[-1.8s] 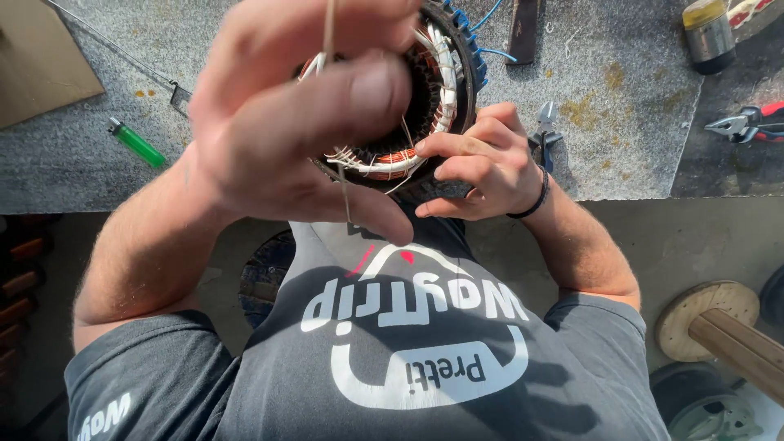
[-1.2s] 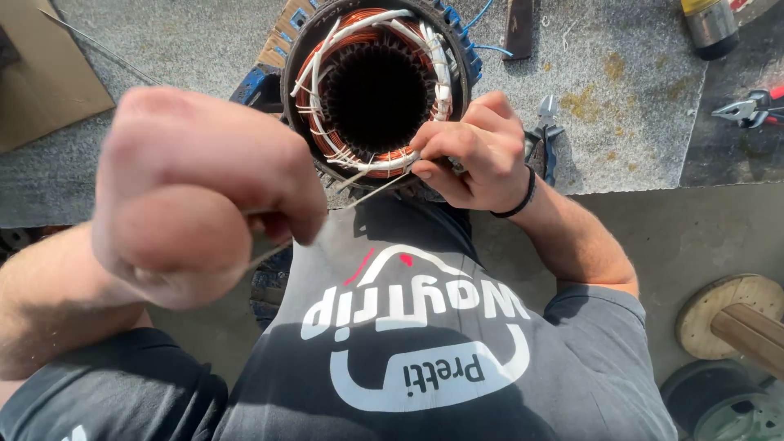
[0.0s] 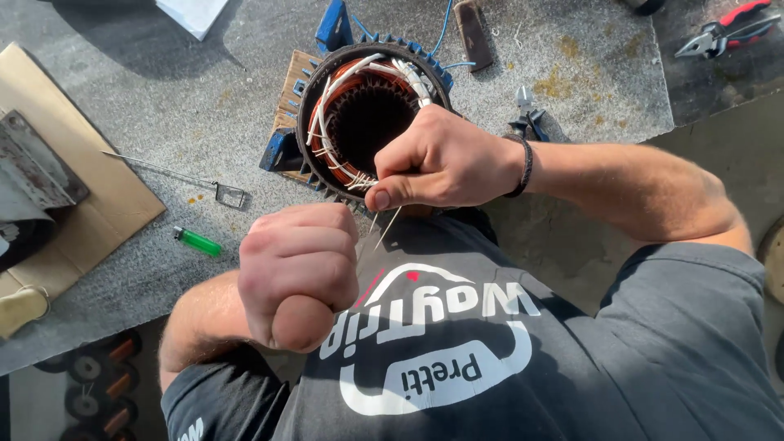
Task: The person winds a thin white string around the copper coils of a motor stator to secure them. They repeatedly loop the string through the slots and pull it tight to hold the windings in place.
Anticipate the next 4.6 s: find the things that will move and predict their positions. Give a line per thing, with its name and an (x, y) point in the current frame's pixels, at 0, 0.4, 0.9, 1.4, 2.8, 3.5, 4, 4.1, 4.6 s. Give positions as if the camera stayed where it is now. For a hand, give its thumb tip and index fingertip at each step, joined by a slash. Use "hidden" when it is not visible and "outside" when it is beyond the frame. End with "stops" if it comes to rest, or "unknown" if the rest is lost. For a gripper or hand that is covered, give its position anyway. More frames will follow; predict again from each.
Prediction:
thin white string: (382, 230) (405, 234) (457, 240) (376, 223) (441, 224) (450, 218) (418, 192) (419, 190) (426, 184)
left hand: (325, 320)/(330, 297) (379, 265)/(380, 244) (443, 196)/(439, 178) (433, 215)/(437, 188) (421, 192)/(419, 173) (406, 209)/(422, 171) (393, 201)/(418, 168) (387, 203)/(416, 168) (391, 189)/(414, 183)
right hand: (373, 206)/(411, 199) (415, 204)/(442, 201) (497, 207)/(491, 226) (414, 221)/(459, 228) (464, 280)/(497, 272) (498, 297)/(489, 256) (419, 206)/(428, 197) (424, 199)/(431, 189) (421, 201)/(426, 194)

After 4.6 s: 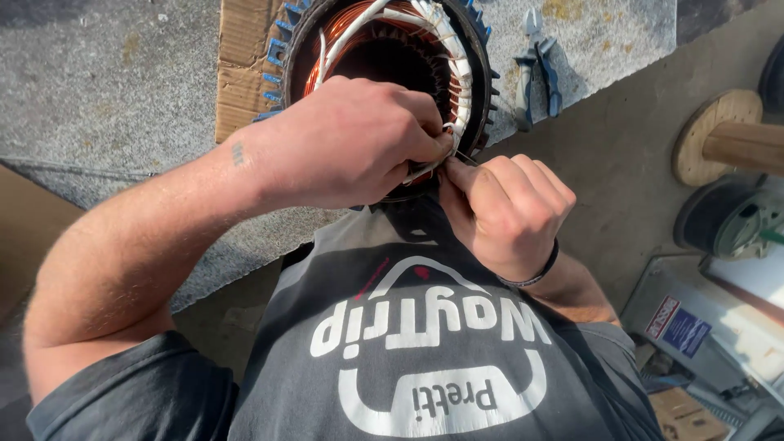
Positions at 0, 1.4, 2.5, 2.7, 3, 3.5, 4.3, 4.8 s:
thin white string: (451, 156) (468, 210) (488, 226) (496, 238) (501, 156) (446, 154) (498, 166) (523, 188)
motor stator with copper coils: (386, 74) (386, 74) (386, 74) (386, 74) (386, 74) (386, 74) (386, 74) (417, 78)
left hand: (411, 170)/(436, 156) (390, 135)/(436, 139) (378, 136)/(433, 139) (375, 133)/(429, 135) (374, 136)/(426, 136) (376, 142)/(429, 137) (402, 148)/(432, 135) (433, 146)/(443, 115)
right hand: (444, 174)/(452, 167) (548, 310)/(510, 285) (556, 381)/(520, 335) (635, 397)/(557, 370) (466, 272)/(471, 213) (443, 159)/(478, 144) (591, 196)/(518, 212) (578, 233)/(518, 242)

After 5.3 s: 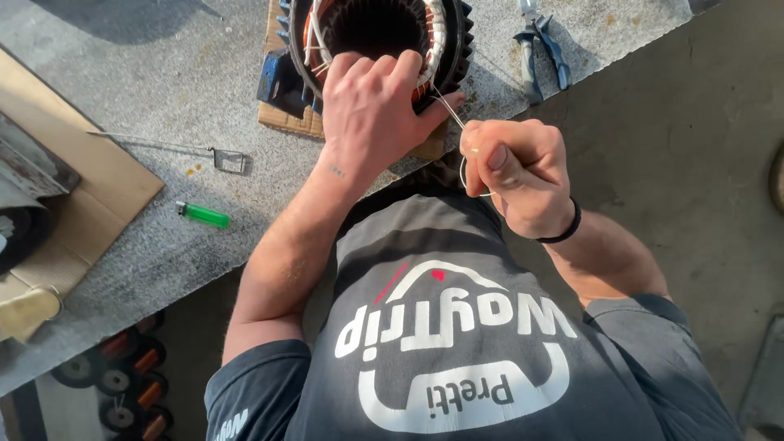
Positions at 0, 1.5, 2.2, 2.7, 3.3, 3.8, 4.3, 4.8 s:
thin white string: (456, 119) (454, 123) (467, 161) (478, 140) (485, 131) (557, 121) (518, 111) (522, 90)
motor stator with copper coils: (377, 37) hidden (389, 67) (407, 53) (439, 89) stops
right hand: (501, 156)/(488, 185) (533, 172)/(531, 193) (515, 289)/(514, 266) (514, 247)/(514, 248) (557, 252)/(545, 242) (653, 192)/(619, 170) unknown

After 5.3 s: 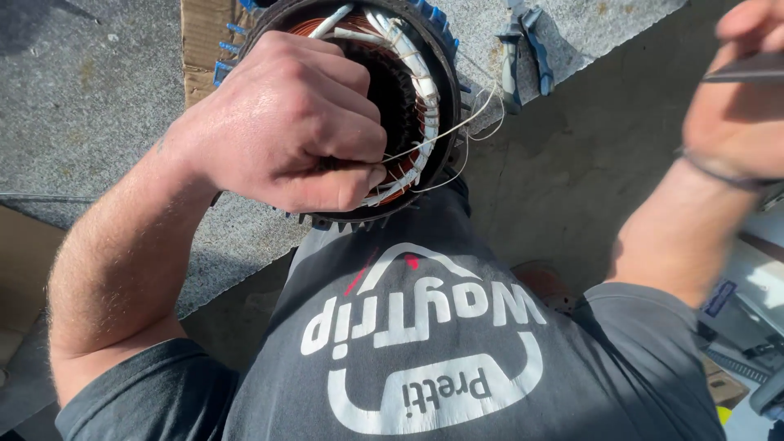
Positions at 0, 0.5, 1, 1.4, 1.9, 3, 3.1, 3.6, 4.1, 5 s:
thin white string: (459, 129) (460, 185) (447, 189) (424, 187) (428, 186) (472, 193) (473, 192) (438, 166) (428, 164) (436, 162)
knife with dark flat blade: (747, 74) (472, 133) hidden hidden hidden hidden hidden hidden hidden hidden
left hand: (372, 177)/(340, 161) (408, 231)/(387, 219) (390, 239)/(371, 222) (382, 237)/(360, 224) (379, 222)/(370, 209) (471, 205)/(426, 219) (470, 204)/(426, 215) (418, 208)/(368, 193) (399, 207)/(354, 184) (399, 209)/(359, 178)
right hand: outside/(762, 58) (523, 105)/(513, 89) (504, 133)/(539, 137) (515, 138)/(549, 168) (510, 140)/(538, 152) (464, 148)/(524, 151) (462, 148)/(514, 148) (491, 174)/(505, 163) (514, 191)/(536, 194) (502, 184)/(537, 197)

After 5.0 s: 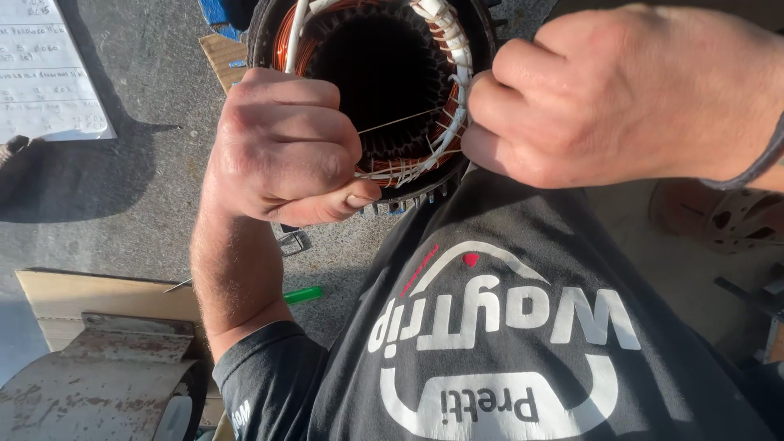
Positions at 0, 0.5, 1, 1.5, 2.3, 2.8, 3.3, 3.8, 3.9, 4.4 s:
thin white string: (402, 123) (400, 119) (408, 119) (410, 118) (413, 119) (399, 117) (397, 131) (406, 144) (401, 150) (435, 170)
left hand: (379, 194)/(330, 179) (379, 188)/(334, 174) (382, 174)/(329, 170) (394, 170)/(341, 169) (384, 172)/(325, 173) (361, 167)/(317, 165) (366, 178)/(312, 185) (359, 189)/(321, 183) (346, 188)/(314, 181) (422, 189)/(366, 211)
right hand: (506, 105)/(558, 100) (520, 105)/(570, 125) (498, 119)/(541, 121) (523, 124)/(561, 156) (529, 130)/(577, 164) (519, 82)/(551, 70) (545, 67)/(579, 61) (529, 88)/(595, 87) (536, 85)/(591, 85) (453, 8)/outside

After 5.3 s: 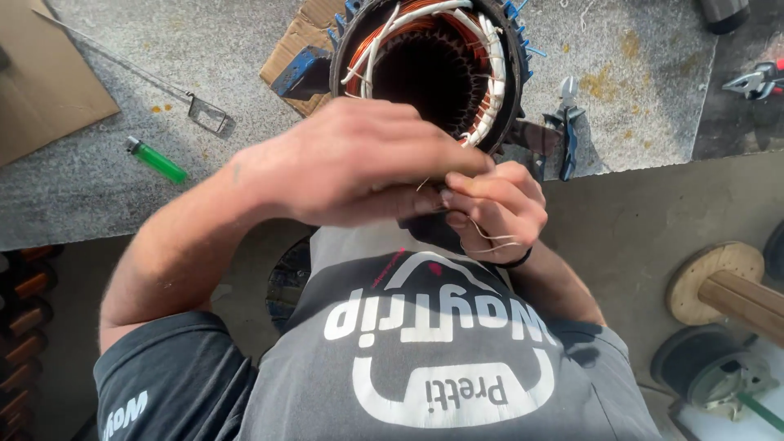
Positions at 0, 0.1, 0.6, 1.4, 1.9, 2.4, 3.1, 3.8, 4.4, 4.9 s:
thin white string: (484, 235) (452, 222) (436, 209) (434, 207) (440, 207) (441, 160) (434, 187) (434, 196) (448, 189) (448, 172)
left hand: (427, 198)/(456, 171) (422, 162)/(439, 140) (426, 151)/(425, 141) (432, 153)/(429, 136) (434, 150)/(467, 137) (491, 111)/(435, 119) (349, 175)/(295, 158) (409, 150)/(384, 129) (448, 173)/(431, 170) (448, 176)/(438, 167)
right hand: (442, 207)/(452, 193) (451, 210)/(453, 202) (440, 219)/(444, 205) (436, 221)/(444, 204) (438, 220)/(443, 206) (437, 224)/(443, 207) (435, 223)/(445, 205) (435, 225)/(444, 209) (439, 212)/(450, 203) (442, 219)/(446, 203)

